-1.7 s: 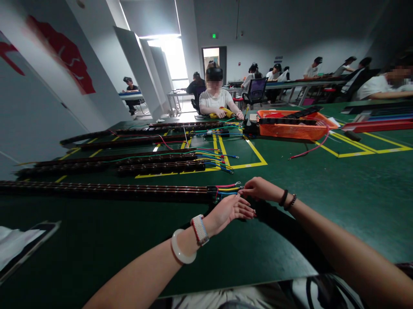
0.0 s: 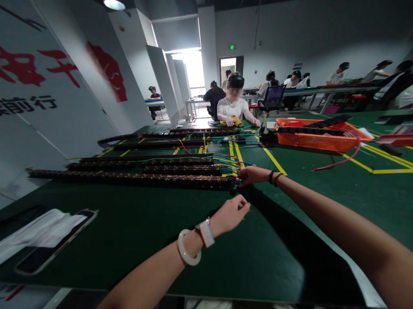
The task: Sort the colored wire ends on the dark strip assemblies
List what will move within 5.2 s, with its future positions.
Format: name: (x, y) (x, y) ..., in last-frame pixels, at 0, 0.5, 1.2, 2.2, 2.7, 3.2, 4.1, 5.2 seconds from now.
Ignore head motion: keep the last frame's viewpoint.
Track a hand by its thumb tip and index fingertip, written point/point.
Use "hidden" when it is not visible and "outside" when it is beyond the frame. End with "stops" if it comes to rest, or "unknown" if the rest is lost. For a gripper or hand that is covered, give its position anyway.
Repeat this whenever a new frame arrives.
dark strip assembly with copper marks and colored wires: (139, 179) (139, 178) (139, 177) hidden (135, 171) stops
dark strip assembly with white zip tie and colored wires: (161, 145) (161, 145) (161, 145) (161, 145) (162, 143) (149, 138) (141, 159) (135, 201)
left hand: (249, 205)/(248, 210) (152, 183)/(137, 181) (152, 180)/(137, 180) unknown
right hand: (240, 187)/(242, 183) (226, 183)/(226, 175) (218, 185)/(219, 176) (214, 157)/(220, 159) (212, 139)/(217, 138) (198, 128)/(206, 125) (197, 166)/(206, 163) (218, 211)/(223, 209)

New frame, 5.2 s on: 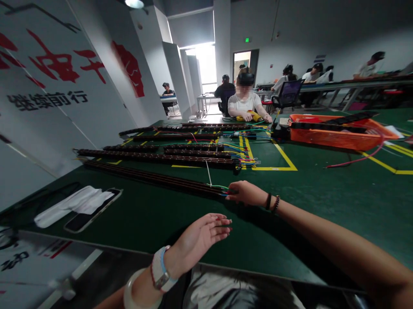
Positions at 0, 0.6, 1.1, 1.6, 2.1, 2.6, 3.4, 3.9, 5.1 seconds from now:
left hand: (216, 219)/(223, 217) (249, 200)/(260, 205) (236, 195)/(240, 196) (239, 192)/(244, 192) (238, 190)/(244, 193) (238, 189)/(245, 193) (239, 193)/(245, 195) (239, 192)/(246, 198) (242, 194)/(253, 207)
right hand: (226, 198)/(230, 197) (241, 197)/(242, 201) (239, 198)/(238, 199) (243, 206)/(237, 195) (246, 208)/(250, 203) (253, 190)/(257, 192) (246, 203)/(248, 198) (248, 195)/(248, 196) (257, 202)/(256, 205)

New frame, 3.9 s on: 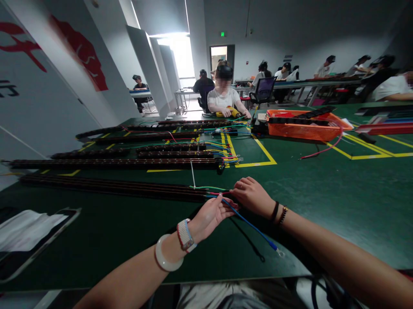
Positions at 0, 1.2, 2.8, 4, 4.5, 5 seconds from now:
left hand: (224, 194)/(231, 200) (227, 196)/(239, 208) (233, 204)/(243, 214) (234, 204)/(244, 214) (234, 204)/(242, 213) (240, 215)/(235, 217)
right hand: (233, 195)/(233, 196) (242, 203)/(242, 205) unknown

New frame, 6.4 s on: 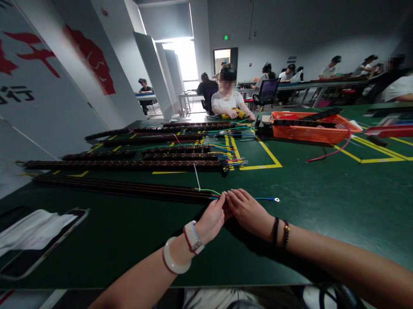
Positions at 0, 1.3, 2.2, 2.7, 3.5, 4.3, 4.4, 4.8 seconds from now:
left hand: (227, 195)/(231, 196) (229, 192)/(235, 196) (227, 190)/(237, 198) (229, 190)/(238, 194) (230, 190)/(239, 194) (229, 191)/(238, 197) stops
right hand: (231, 209)/(223, 197) (230, 200)/(232, 201) (253, 217)/(252, 220) (247, 181)/(254, 183) (240, 191)/(246, 196) (244, 190)/(252, 197) (243, 196)/(255, 206) (244, 206)/(254, 217)

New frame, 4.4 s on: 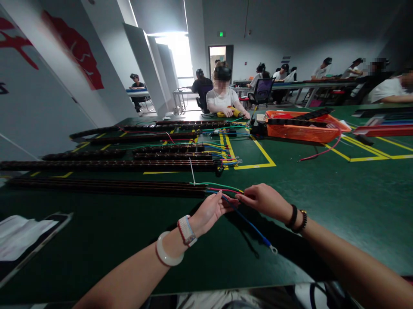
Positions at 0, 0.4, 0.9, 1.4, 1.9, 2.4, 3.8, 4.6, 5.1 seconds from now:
left hand: (223, 191)/(231, 197) (225, 192)/(233, 199) (234, 197)/(237, 208) (234, 198)/(237, 209) (233, 198)/(239, 206) (221, 191)/(226, 192) (223, 192)/(227, 193) (224, 190)/(229, 192) (223, 190)/(230, 193)
right hand: (237, 197)/(249, 206) (238, 206)/(248, 217) (243, 202)/(254, 204) (221, 191)/(223, 189) (223, 195)/(232, 197) (225, 196)/(226, 197) (234, 202)/(230, 199) (236, 186)/(239, 188) (233, 185)/(238, 186)

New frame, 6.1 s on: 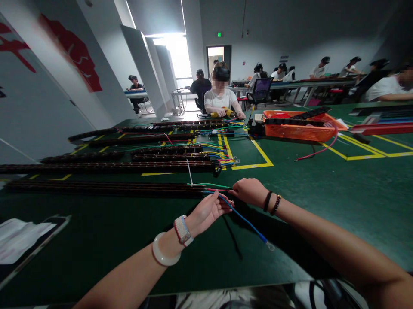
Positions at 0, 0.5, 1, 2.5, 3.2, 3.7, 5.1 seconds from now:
left hand: (220, 191)/(227, 196) (220, 191)/(229, 197) (226, 196)/(236, 206) (223, 193)/(234, 201) (222, 188)/(224, 191) (221, 186)/(229, 193) (221, 188)/(228, 192)
right hand: (230, 191)/(239, 193) (237, 212)/(243, 211) (241, 202)/(234, 201) (221, 195)/(227, 198) (222, 200)/(220, 195) (231, 203)/(241, 199) (231, 194)/(236, 197)

